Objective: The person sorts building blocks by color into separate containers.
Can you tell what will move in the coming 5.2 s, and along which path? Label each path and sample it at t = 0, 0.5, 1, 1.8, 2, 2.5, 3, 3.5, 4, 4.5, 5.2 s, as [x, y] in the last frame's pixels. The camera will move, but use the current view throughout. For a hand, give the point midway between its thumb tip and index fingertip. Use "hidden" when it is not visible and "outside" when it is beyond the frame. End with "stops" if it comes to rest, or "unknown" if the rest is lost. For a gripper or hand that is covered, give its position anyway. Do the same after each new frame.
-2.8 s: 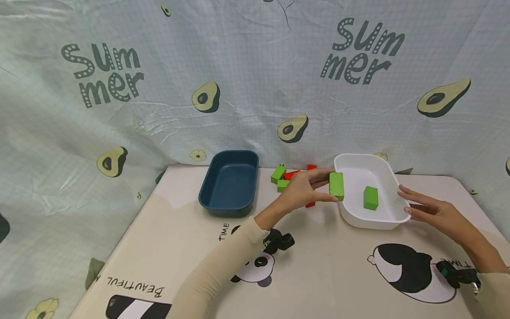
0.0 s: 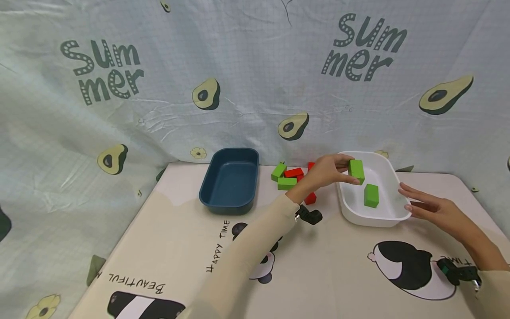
green rectangular block: [356, 171] [361, 170] [363, 168] [362, 165] [361, 168] [363, 174] [362, 180] [353, 187] stops
left hand: [354, 172] [358, 171] [361, 166] [359, 164] [358, 167] [360, 175] [360, 177] [360, 179] [351, 171] [322, 171] [294, 180]

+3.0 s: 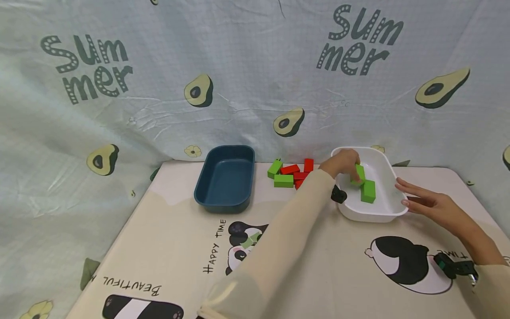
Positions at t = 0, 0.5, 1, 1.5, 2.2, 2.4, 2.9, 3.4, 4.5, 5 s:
green rectangular block: [359, 175] [350, 183] stops
green rectangular block: [284, 181] [284, 181] [284, 181] [284, 181] [284, 181] [284, 181] [286, 182] [288, 186] [292, 190] [289, 188]
left hand: [356, 173] [357, 174] [347, 167] [319, 167] [290, 177] [288, 181] [286, 188] [284, 190] [289, 190] [286, 186]

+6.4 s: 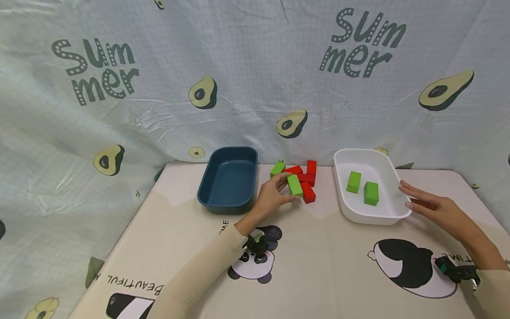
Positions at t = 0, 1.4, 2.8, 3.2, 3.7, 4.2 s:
green rectangular block: [295, 186] [307, 188] [317, 184] [320, 181] [323, 174] [324, 174]
left hand: [292, 186] [305, 188] [314, 184] [318, 181] [319, 174] [322, 174]

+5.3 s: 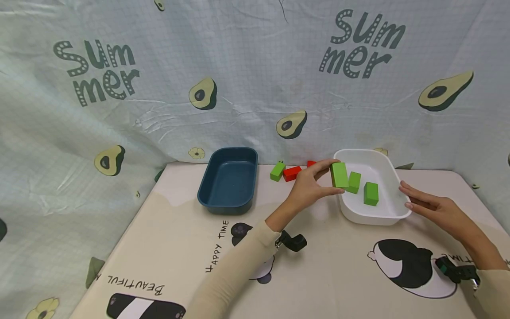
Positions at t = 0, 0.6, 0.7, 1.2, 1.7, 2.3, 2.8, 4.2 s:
green rectangular block: [339, 175] [343, 178] [343, 178] [347, 178] [347, 179] [354, 181] [365, 185] [364, 192]
left hand: [337, 176] [340, 178] [341, 178] [345, 179] [346, 181] [352, 181] [362, 186] [360, 193]

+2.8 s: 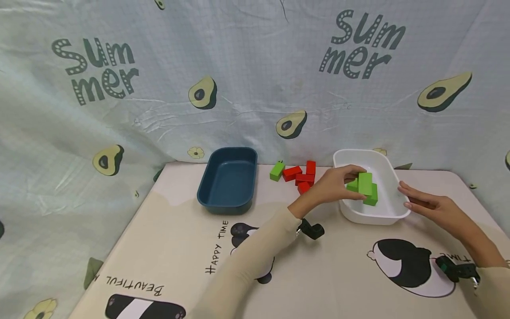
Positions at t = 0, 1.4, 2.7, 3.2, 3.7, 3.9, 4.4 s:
green rectangular block: [372, 196] [372, 196] [382, 194] stops

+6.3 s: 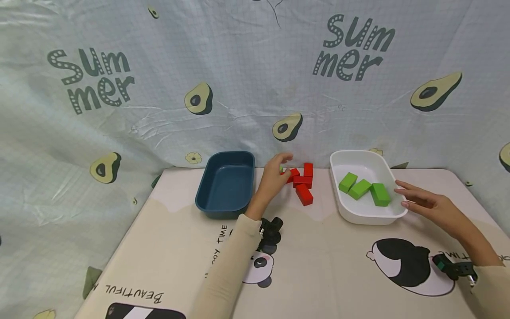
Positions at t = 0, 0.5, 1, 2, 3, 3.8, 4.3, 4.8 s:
green rectangular block: [281, 168] [281, 168] [276, 171] [280, 177] [285, 185] stops
left hand: [288, 162] [277, 165] [271, 166] [279, 177] [282, 187] [282, 185] stops

